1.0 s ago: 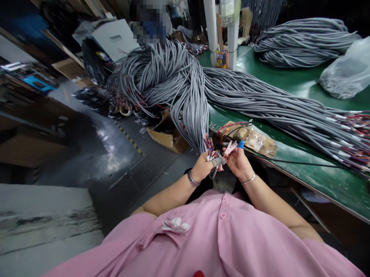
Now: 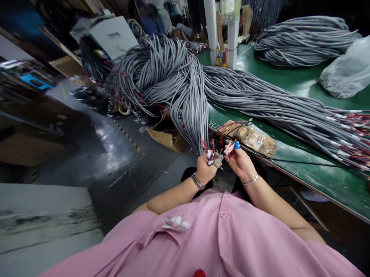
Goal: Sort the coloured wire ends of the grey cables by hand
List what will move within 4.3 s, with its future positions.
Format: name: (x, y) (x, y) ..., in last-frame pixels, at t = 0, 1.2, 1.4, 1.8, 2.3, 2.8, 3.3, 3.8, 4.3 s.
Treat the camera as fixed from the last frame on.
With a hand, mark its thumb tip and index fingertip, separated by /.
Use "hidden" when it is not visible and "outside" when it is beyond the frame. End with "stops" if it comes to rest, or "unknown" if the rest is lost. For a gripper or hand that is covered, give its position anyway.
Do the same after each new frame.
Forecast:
bunch of grey cables with coloured wire ends: (209, 155) (195, 154) (193, 155) (207, 164) (210, 166) (195, 164) (202, 158) (204, 161) (207, 163)
pink clothes peg: (229, 148) (229, 148) (229, 147) (223, 153) (224, 151) (226, 149) (228, 149) stops
left hand: (222, 158)/(221, 162) (207, 157)/(212, 157) (206, 160)/(211, 158) (217, 172)/(218, 163) (216, 174)/(219, 167) (206, 171)/(211, 170) (217, 166)/(216, 160) (217, 166)/(217, 168) (216, 169)/(214, 172)
right hand: (235, 143)/(230, 144) (235, 162)/(230, 160) (233, 165)/(230, 162) (212, 171)/(210, 160) (213, 169)/(210, 162) (219, 173)/(215, 167) (217, 170)/(216, 168) (214, 174)/(211, 171) (218, 164)/(218, 162)

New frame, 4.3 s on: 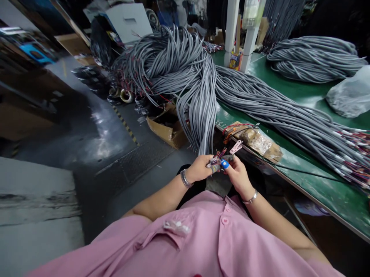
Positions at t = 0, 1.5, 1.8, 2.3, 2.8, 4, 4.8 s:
bunch of grey cables with coloured wire ends: (212, 160) (210, 155) (209, 153) (208, 154) (208, 155) (212, 158) (211, 154)
left hand: (221, 167)/(217, 170) (223, 163)/(217, 169) (223, 160)/(217, 167) (221, 160)/(217, 168) (222, 162)/(216, 168) (219, 169)/(215, 171) (224, 163)/(216, 170)

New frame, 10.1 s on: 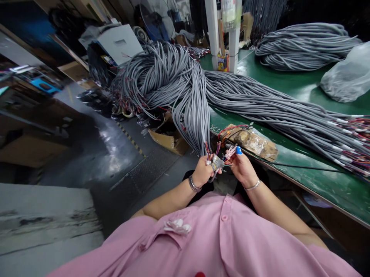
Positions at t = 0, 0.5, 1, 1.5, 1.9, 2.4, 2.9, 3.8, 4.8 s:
left hand: (223, 161)/(220, 168) (224, 160)/(220, 167) (223, 162)/(219, 170) (222, 161)/(220, 168) (223, 161)/(220, 168) (221, 161)/(218, 168) (222, 160)/(220, 166) (223, 168)/(219, 173) (222, 170)/(219, 174)
right hand: (237, 148)/(230, 150) (236, 148)/(231, 151) (239, 148)/(231, 150) (239, 147)/(230, 150) (237, 145)/(230, 149) (238, 148)/(231, 149) (237, 147)/(230, 150) (226, 164)/(226, 166) (221, 164)/(222, 166)

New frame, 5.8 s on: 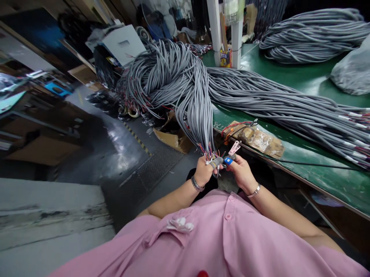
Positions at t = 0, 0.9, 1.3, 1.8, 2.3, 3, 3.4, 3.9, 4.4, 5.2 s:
bunch of grey cables with coloured wire ends: (209, 157) (211, 158) (207, 156) (215, 154) (217, 155) (216, 154) (215, 154) (214, 156) stops
left hand: (221, 158)/(221, 166) (224, 160)/(221, 167) (222, 160)/(219, 165) (229, 161)/(225, 165) (232, 162)/(225, 169) (230, 160)/(225, 168) (230, 161)/(224, 169) (228, 159)/(225, 165) (229, 158)/(226, 166) (228, 161)/(225, 165)
right hand: (226, 160)/(227, 161) (225, 159)/(226, 160) (240, 151)/(233, 155) (242, 144)/(234, 149) (243, 143)/(234, 147) (240, 143)/(233, 146) (245, 142)/(233, 148) (244, 143)/(234, 148) (241, 141)/(235, 146) (233, 158)/(229, 158)

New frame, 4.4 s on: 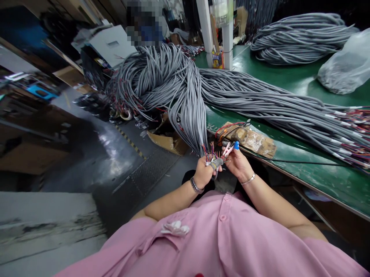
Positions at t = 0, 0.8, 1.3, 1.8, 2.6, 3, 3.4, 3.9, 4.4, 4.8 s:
left hand: (222, 159)/(220, 167) (221, 162)/(219, 167) (220, 165)/(217, 168) (218, 160)/(216, 168) (221, 161)/(218, 168) (221, 158)/(218, 165) (221, 158)/(218, 164) (221, 163)/(217, 166) (220, 166)/(217, 168) (223, 168)/(219, 169)
right hand: (234, 142)/(228, 147) (226, 159)/(223, 159) (221, 163)/(222, 163) (231, 154)/(226, 156) (241, 144)/(227, 149) (235, 146)/(227, 149) (236, 145)/(227, 148) (223, 162)/(223, 161) stops

